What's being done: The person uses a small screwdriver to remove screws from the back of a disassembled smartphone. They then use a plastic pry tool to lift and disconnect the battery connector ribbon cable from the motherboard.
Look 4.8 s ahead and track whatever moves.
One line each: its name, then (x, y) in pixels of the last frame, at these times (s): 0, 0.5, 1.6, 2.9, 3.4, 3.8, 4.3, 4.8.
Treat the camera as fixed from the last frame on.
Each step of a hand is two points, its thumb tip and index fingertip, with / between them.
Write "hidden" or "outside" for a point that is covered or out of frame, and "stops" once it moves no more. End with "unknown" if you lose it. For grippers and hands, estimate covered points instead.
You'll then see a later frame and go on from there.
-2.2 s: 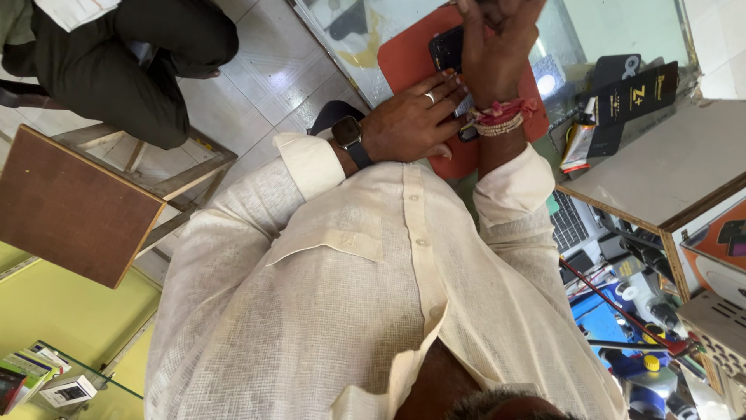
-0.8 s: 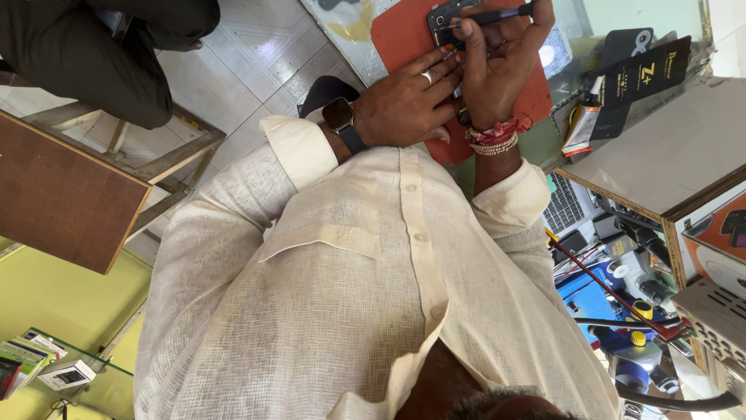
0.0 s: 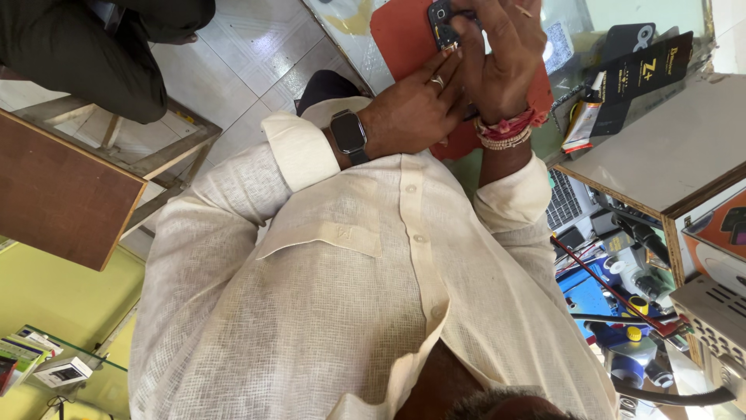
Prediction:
small blue and black screwdriver: (466, 14) (467, 10) (465, 22) hidden (570, 55) (559, 71) (556, 77) (543, 69)
left hand: (451, 121)/(465, 86) (450, 120)/(467, 91) (449, 136)/(461, 112) (448, 141)/(478, 108) (462, 100)/(467, 69) (480, 79)/(485, 61) (472, 74)/(478, 67) (464, 65)/(467, 56)
right hand: (456, 15)/outside (456, 10)/outside (453, 20)/outside outside (556, 52)/(654, 40) (540, 69)/(637, 57) (533, 75)/(632, 61) (522, 65)/(612, 47)

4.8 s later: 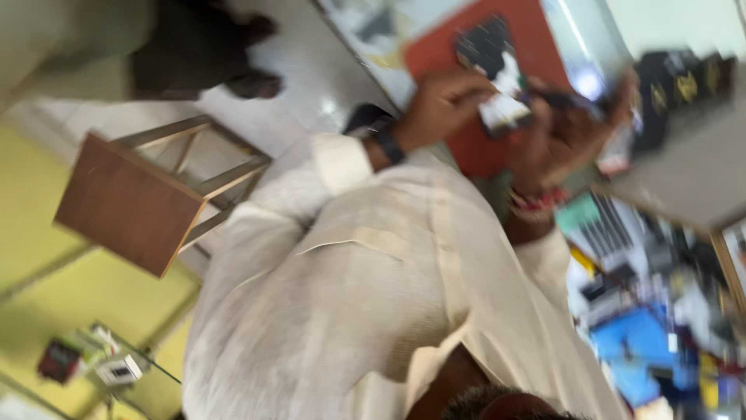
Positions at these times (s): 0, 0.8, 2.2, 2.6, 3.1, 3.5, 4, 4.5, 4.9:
small blue and black screwdriver: (565, 102) (560, 122) (554, 151) (548, 150) (542, 150) (538, 150) (534, 139) stops
left hand: (491, 97)/(494, 89) (503, 115)/(509, 100) (468, 156)/(495, 125) (468, 158)/(494, 129) (468, 158)/(493, 128) (467, 157)/(492, 124) (465, 155)/(493, 129) (478, 149)/(498, 127) (480, 155)/(501, 135)
right hand: (545, 97)/(631, 82) (550, 113)/(633, 105) (538, 147)/(595, 148) (534, 146)/(583, 147) (528, 147)/(582, 147) (525, 146)/(576, 144) (520, 143)/(560, 129) (514, 134)/(559, 119) (523, 140)/(558, 118)

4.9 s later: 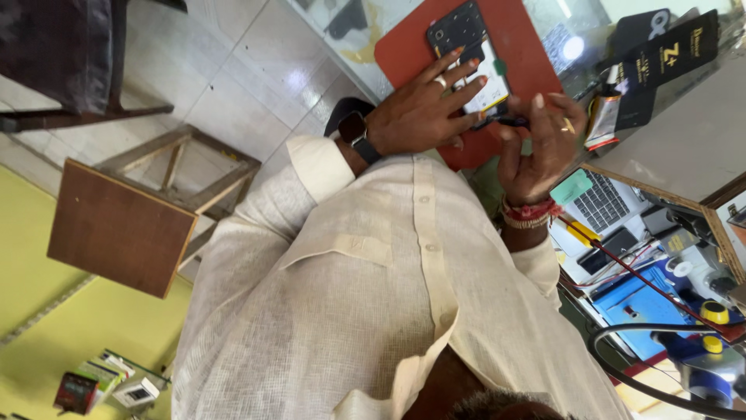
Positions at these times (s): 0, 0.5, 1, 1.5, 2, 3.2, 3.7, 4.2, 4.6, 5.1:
small blue and black screwdriver: (511, 120) (520, 123) (527, 130) (521, 122) (533, 84) (545, 10) (561, 9) (551, 97) (545, 147) (535, 139)
left hand: (466, 140)/(485, 116) (459, 138)/(479, 119) (464, 138)/(490, 102) (462, 134)/(481, 99) (452, 135)/(470, 97) (476, 177)/(489, 134) (476, 174)/(486, 134) (463, 172)/(507, 127) (456, 166)/(484, 127) (462, 164)/(484, 122)
right hand: (505, 121)/(537, 94) (512, 122)/(545, 104) (516, 124)/(547, 108) (503, 124)/(542, 93) (516, 85)/(597, 58) (538, 5)/outside (552, 7)/outside unknown

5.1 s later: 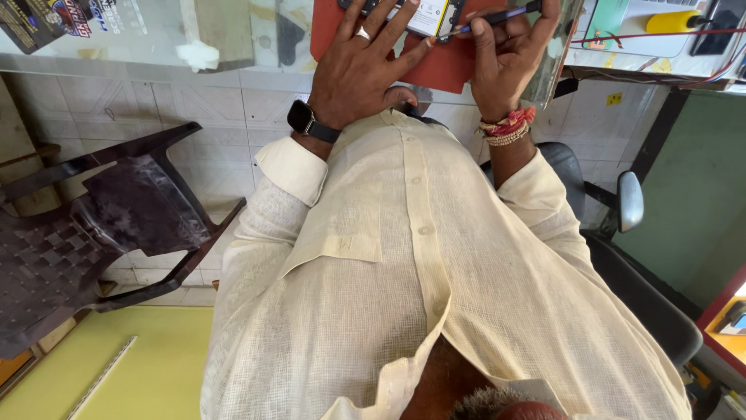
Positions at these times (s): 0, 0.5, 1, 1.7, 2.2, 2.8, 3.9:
small blue and black screwdriver: (495, 18) (494, 17) (488, 20) (449, 30) (466, 36) (455, 44) (458, 46)
left hand: (422, 100)/(424, 40) (415, 94)/(425, 41) (411, 93)/(424, 40) (408, 95)/(423, 41) (410, 84)/(410, 18) (425, 84)/(407, 17) outside/(405, 1)
right hand: (480, 22)/outside (481, 22)/outside (471, 24)/outside (451, 30)/outside (443, 35)/(475, 0) (456, 39)/(472, 2) (438, 44)/(472, 10)

